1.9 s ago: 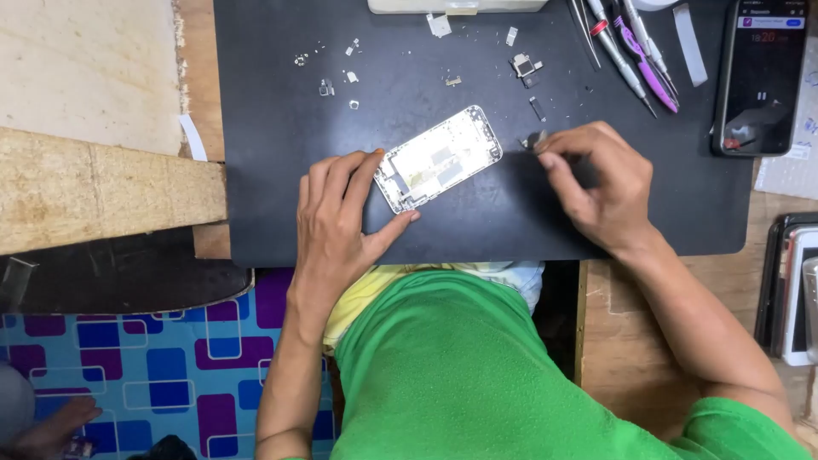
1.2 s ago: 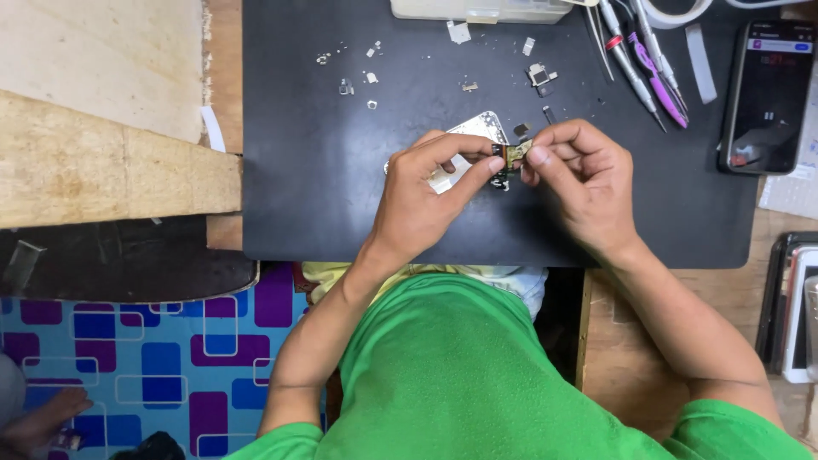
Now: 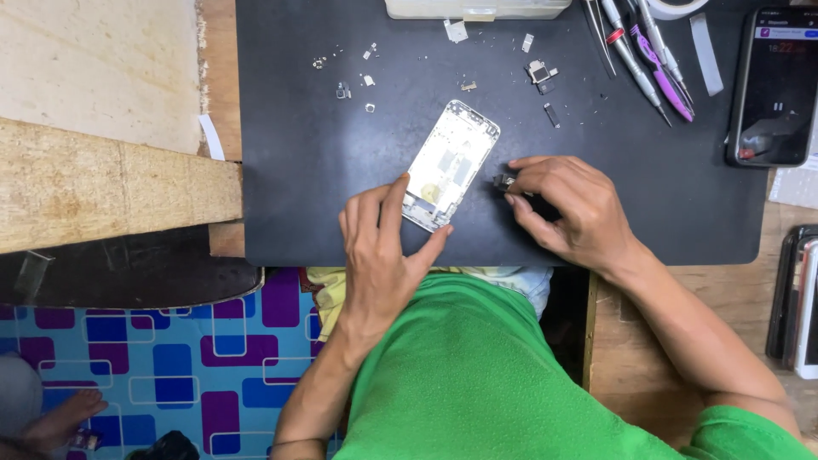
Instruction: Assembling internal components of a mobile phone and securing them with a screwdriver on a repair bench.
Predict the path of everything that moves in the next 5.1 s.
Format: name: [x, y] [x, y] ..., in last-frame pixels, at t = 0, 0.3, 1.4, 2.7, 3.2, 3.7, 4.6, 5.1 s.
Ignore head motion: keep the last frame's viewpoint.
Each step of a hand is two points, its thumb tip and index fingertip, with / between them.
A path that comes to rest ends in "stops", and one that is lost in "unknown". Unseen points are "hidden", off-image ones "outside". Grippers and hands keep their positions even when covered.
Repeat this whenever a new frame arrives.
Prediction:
open white phone housing: [449, 165] [461, 168] [469, 180] stops
small black flex cable component: [505, 183] [504, 173] [461, 131] stops
left hand: [447, 228]/[406, 178] [472, 232]/[421, 183] [449, 159]/[446, 135] [442, 144]/[448, 134] stops
right hand: [510, 191]/[511, 193] [507, 185]/[507, 185] [470, 142]/[473, 151] [492, 136]/[492, 128] [492, 130]/[492, 128] [495, 128]/[493, 129] [494, 126]/[495, 128] [488, 129]/[495, 117]

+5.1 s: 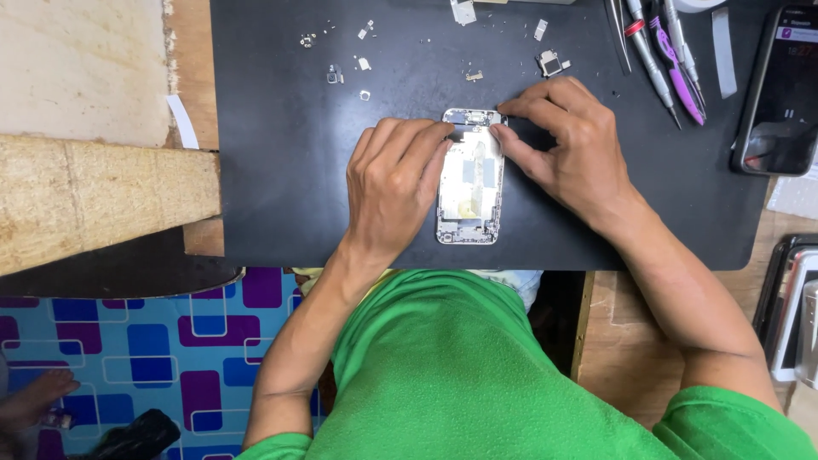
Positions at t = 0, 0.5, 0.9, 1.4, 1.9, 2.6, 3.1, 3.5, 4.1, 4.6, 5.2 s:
left hand: [447, 138]/[449, 128] [447, 136]/[450, 127] [448, 136]/[450, 127] [446, 136]/[449, 126] [454, 136]/[463, 133] [454, 135]/[460, 120] [455, 136]/[458, 117] [459, 136]/[457, 112] [474, 148]/[456, 117] [494, 159]/[469, 115] [493, 159]/[466, 116]
right hand: [494, 124]/[503, 111] [493, 123]/[504, 117] [496, 122]/[483, 121] [498, 120]/[480, 115] [498, 121]/[481, 115] [494, 122]/[482, 117] [493, 124]/[483, 117] [492, 124]/[482, 117] [491, 129]/[483, 116] [527, 118]/[515, 107] [501, 129]/[502, 119]

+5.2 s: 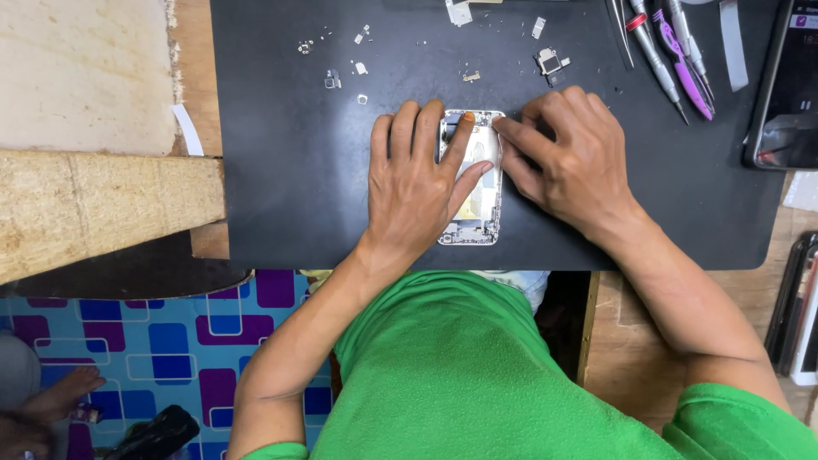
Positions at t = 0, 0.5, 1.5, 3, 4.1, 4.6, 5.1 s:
left hand: [492, 160]/[463, 117] [477, 152]/[466, 119] [448, 144]/[464, 126] [451, 141]/[468, 126] [449, 143]/[465, 125] [453, 143]/[468, 126] [473, 149]/[469, 124]
right hand: [499, 130]/[500, 120] [493, 123]/[502, 95] [497, 143]/[483, 138] [495, 144]/[486, 140] [493, 138]/[489, 132] [485, 158]/[481, 130] [487, 170]/[485, 133]

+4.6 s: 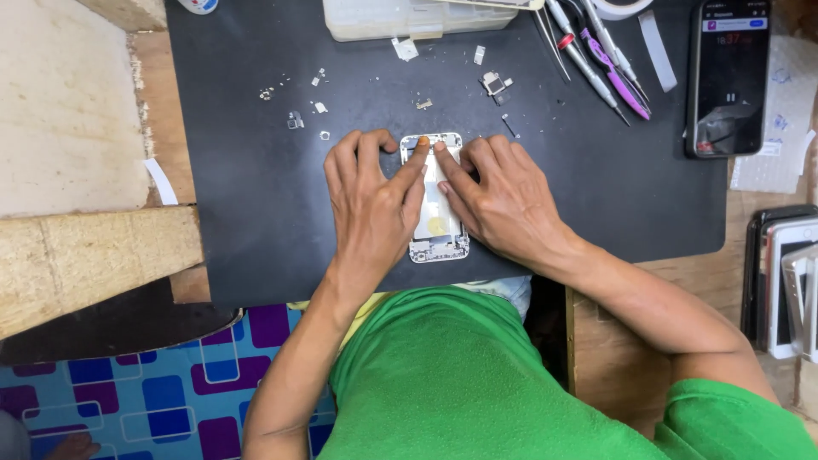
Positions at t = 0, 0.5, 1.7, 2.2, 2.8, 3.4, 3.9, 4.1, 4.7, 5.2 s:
open white phone housing: [435, 198] [435, 198] [439, 196] [434, 194] [421, 185] stops
small black flex cable component: [424, 147] [422, 147] [423, 150] [421, 148] [424, 151] [448, 166] stops
silver screwdriver with red cap: [585, 68] [585, 68] [585, 68] [585, 68] [585, 68] [581, 63] [589, 60] [641, 57] [626, 89] [622, 89]
left hand: [413, 167]/[425, 150] [433, 171]/[425, 149] [464, 186]/[424, 149] [472, 191]/[429, 145] [441, 202]/[436, 148] [427, 218]/[458, 175] [428, 217]/[456, 173] [428, 219]/[455, 174] [438, 217]/[460, 171] [438, 215]/[455, 171]
right hand: [445, 178]/[438, 153] [448, 189]/[442, 155] [460, 254]/[465, 229] [467, 253]/[477, 243] [629, 93]/[622, 91] [608, 86]/[610, 78] [608, 86]/[612, 81] [644, 79]/[649, 79] [593, 102]/[701, 57] [595, 99]/[702, 52]

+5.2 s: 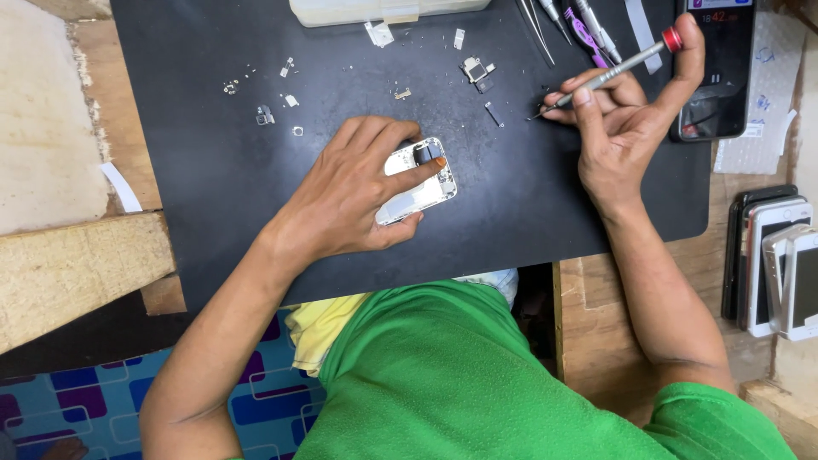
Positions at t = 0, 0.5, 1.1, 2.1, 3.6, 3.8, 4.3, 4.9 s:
silver screwdriver with red cap: [608, 73] [611, 71] [612, 71] [615, 70] [491, 191] [485, 192] [474, 196] [471, 199]
right hand: [581, 83]/[690, 32] [583, 75]/[688, 26] [583, 76]/[687, 27] [585, 75]/[692, 26] [478, 190]/[545, 170] [473, 197]/[535, 177] [468, 198]/[523, 182] [467, 199]/[521, 187]

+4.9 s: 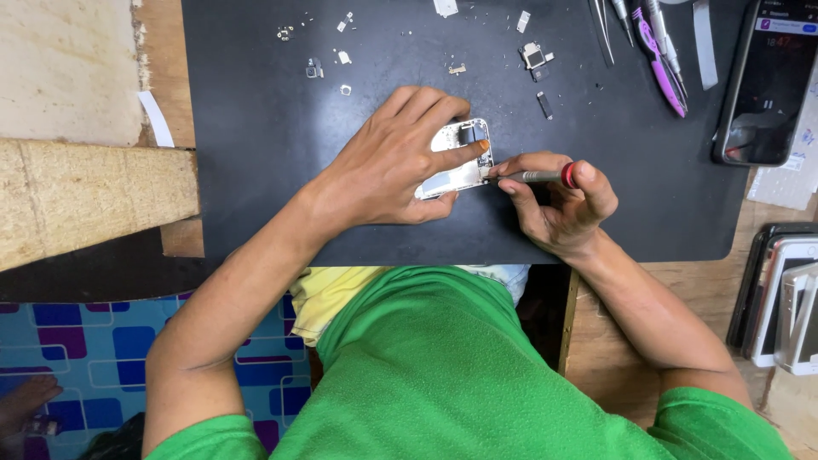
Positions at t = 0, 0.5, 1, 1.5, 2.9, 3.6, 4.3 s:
open white phone housing: [437, 160] [435, 161] [437, 163] [436, 164] [435, 165] [455, 143] [453, 138]
small black flex cable component: [473, 137] [471, 137] [474, 141] [472, 142] [479, 142] [507, 128] [508, 122]
silver screwdriver with red cap: [533, 176] [525, 179] [517, 187] [518, 181] [737, 120] [719, 119] [691, 78]
left hand: [454, 193]/[487, 145] [454, 194]/[487, 146] [455, 196]/[485, 151] [455, 196]/[489, 151] [422, 201]/[428, 121] [437, 176]/[429, 137] [408, 172]/[384, 129]
right hand: [509, 184]/[580, 174] [514, 189]/[565, 176] [498, 192]/[544, 186] [503, 185]/[543, 175] [713, 108]/outside [691, 110]/[816, 97] [667, 73]/[780, 53]

